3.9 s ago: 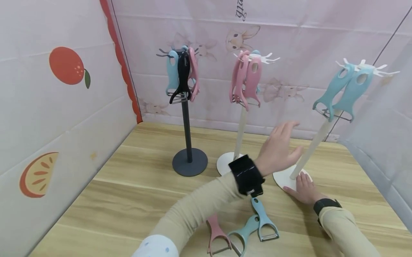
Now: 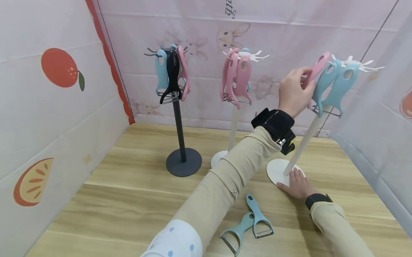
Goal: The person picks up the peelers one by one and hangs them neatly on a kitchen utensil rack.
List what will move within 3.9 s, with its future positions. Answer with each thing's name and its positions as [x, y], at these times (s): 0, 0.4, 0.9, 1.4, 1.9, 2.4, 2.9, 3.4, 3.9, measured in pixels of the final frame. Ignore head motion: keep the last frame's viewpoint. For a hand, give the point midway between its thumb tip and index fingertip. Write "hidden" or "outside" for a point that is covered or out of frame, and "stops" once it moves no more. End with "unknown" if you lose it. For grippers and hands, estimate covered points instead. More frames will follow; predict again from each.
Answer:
pale teal peeler: [240, 230] [240, 230] [240, 230] [240, 230] [240, 231] [238, 215] [239, 190] [270, 140] [282, 99]
left hand: [309, 76] [308, 83] [285, 121] [262, 163] [243, 212] [229, 219] [233, 193] [268, 140] [279, 100]

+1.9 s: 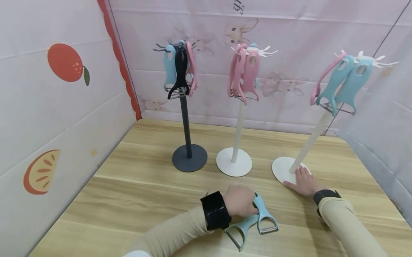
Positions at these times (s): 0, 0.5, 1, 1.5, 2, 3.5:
pale teal peeler: [245, 226] [243, 211] [244, 187] [277, 137] [290, 96] [323, 77]
left hand: [248, 208] [234, 215] [239, 189] [274, 137] [287, 96] [321, 78]

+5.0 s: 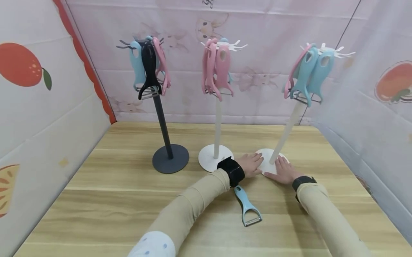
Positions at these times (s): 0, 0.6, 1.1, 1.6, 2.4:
light blue peeler: [247, 205] [247, 205] [240, 202] [258, 208] [334, 100]
right hand: [268, 164] [259, 180] [235, 204] [252, 205] [323, 109]

